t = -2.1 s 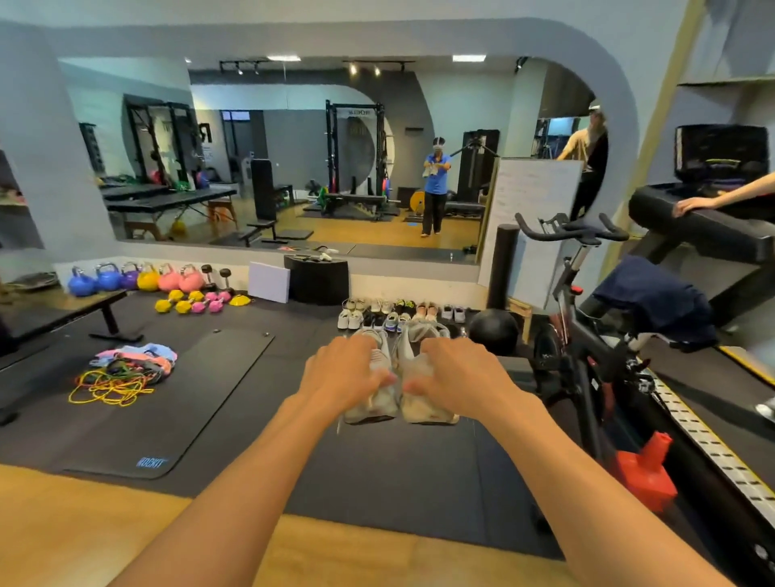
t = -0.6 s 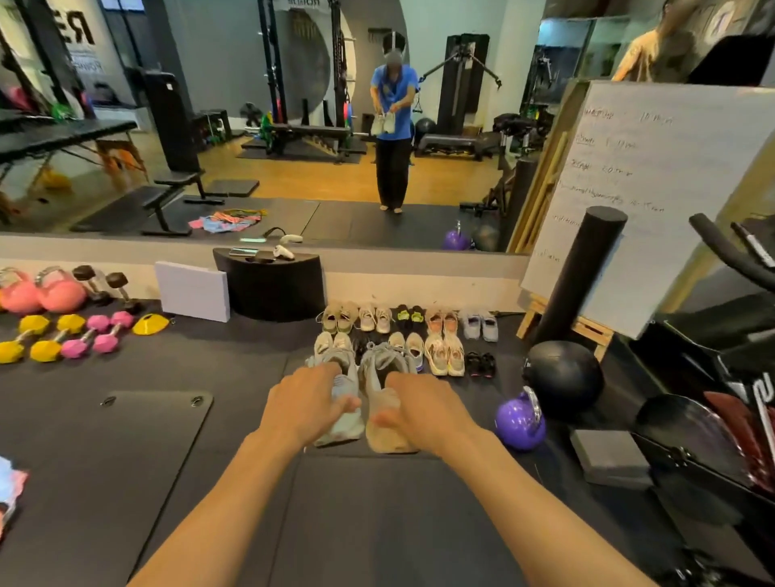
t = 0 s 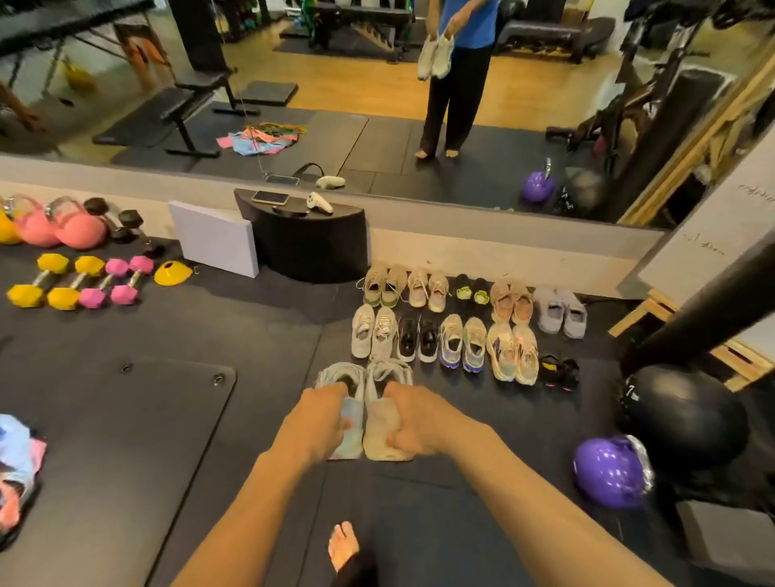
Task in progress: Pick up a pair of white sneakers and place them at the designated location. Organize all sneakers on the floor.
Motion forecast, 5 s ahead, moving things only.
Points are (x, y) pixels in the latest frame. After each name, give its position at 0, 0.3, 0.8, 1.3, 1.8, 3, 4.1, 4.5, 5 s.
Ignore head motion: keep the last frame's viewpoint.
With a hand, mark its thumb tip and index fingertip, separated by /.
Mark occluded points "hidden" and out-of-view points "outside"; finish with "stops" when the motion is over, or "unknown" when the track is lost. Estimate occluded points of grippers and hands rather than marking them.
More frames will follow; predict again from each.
white sneaker with red accents: (343, 409) (346, 356) (357, 377) (357, 383) (355, 388) (387, 292) hidden hidden hidden
white sneaker with red accents: (387, 409) (379, 359) (379, 378) (378, 384) (378, 391) (405, 296) hidden hidden hidden
left hand: (347, 415)/(342, 403) (348, 365)/(348, 357) (363, 394)/(361, 390) (358, 403)/(355, 399) (354, 406)/(354, 402) (404, 267)/(403, 263) (377, 294)/(378, 293) (427, 292)/(422, 292) (424, 296)/(421, 293)
right hand: (392, 438)/(393, 410) (380, 374)/(379, 362) (381, 399)/(377, 392) (373, 406)/(370, 399) (377, 418)/(373, 413) (412, 266)/(408, 264) (400, 301)/(390, 297) (429, 288)/(429, 287) (440, 301)/(436, 294)

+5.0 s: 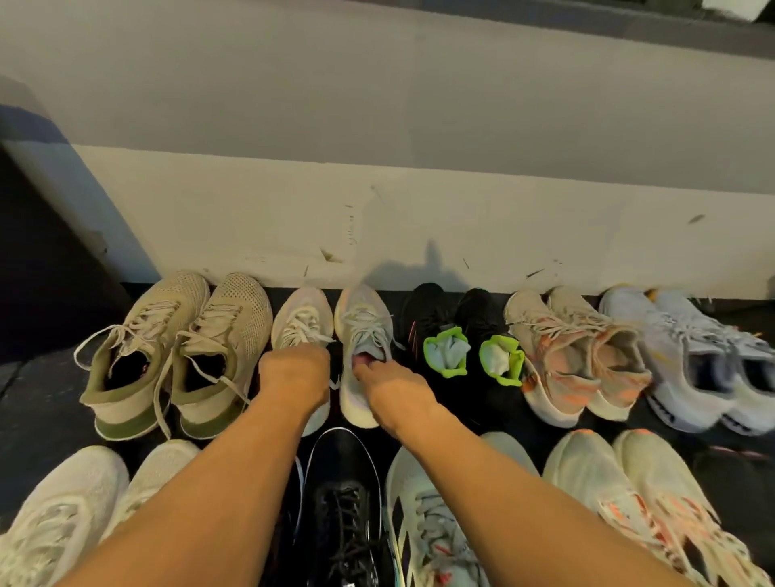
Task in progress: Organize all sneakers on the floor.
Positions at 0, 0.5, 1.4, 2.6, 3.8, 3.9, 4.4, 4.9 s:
all-white sneaker: (58, 520) (58, 520) (58, 520) (58, 520) (58, 520) (58, 520) (58, 520) outside
all-white sneaker: (148, 484) (148, 484) (148, 484) (148, 484) (148, 484) (148, 484) (147, 522) (147, 567)
left hand: (319, 381)/(313, 362) (443, 403)/(451, 361) (464, 376)/(465, 347) (605, 381)/(590, 371) (655, 354)/(653, 338) (613, 344)/(611, 317) outside/(247, 525) outside
right hand: (377, 393)/(361, 365) (506, 398)/(501, 369) (534, 377)/(520, 368) (633, 377)/(622, 369) (652, 339)/(632, 326) (616, 329)/(591, 313) outside/(254, 558) outside

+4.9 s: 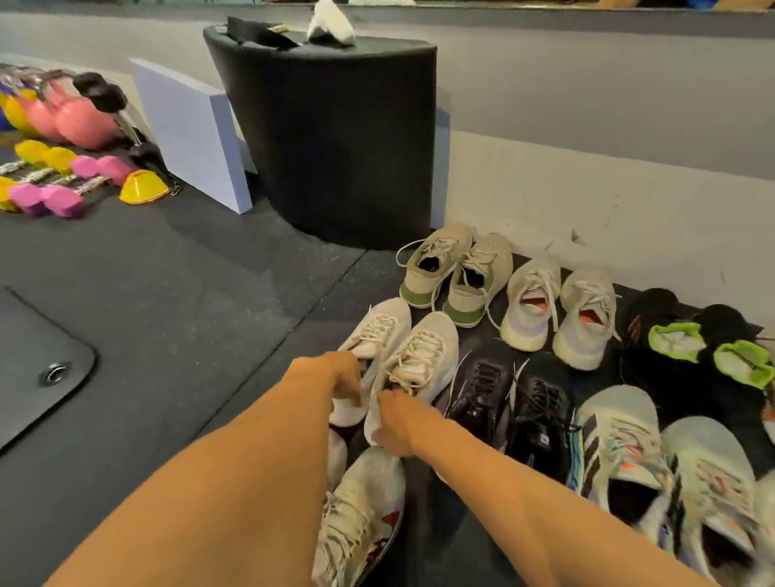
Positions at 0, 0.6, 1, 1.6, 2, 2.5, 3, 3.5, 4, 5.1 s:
black sneaker with white sole: (477, 397) (477, 397) (477, 397) (474, 401) (463, 401) stops
black sneaker with white sole: (540, 419) (540, 419) (540, 419) (534, 418) (525, 428) stops
pale sneaker with blue heel: (622, 466) (622, 466) (622, 466) (622, 466) (622, 466) (622, 466) (597, 470) (605, 470) stops
pale sneaker with blue heel: (711, 502) (711, 502) (711, 502) (711, 502) (711, 502) (711, 502) (688, 516) (698, 518) stops
left hand: (360, 405)/(353, 388) (332, 378)/(339, 382) (410, 368)/(410, 358) (493, 465)/(473, 462) (438, 462)/(442, 448) (649, 505)/(616, 482) (620, 548)/(605, 516) outside outside outside
right hand: (378, 424)/(381, 402) (383, 398)/(380, 390) (427, 394)/(419, 366) (503, 485)/(509, 474) (504, 495)/(496, 472) (655, 484)/(655, 449) (712, 577)/(734, 540) outside outside outside

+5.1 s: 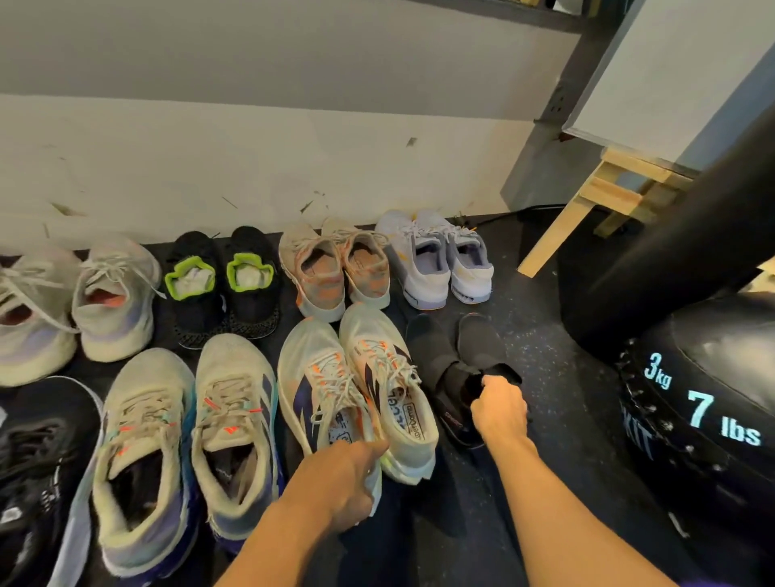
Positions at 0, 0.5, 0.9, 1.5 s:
black strap shoe: (490, 363) (473, 353) (467, 368) (467, 368)
left hand: (367, 486)/(391, 428) (364, 489)/(386, 430) (340, 455)/(340, 414) unknown
right hand: (488, 402)/(482, 388) (490, 392)/(487, 375) (449, 392)/(451, 360) unknown

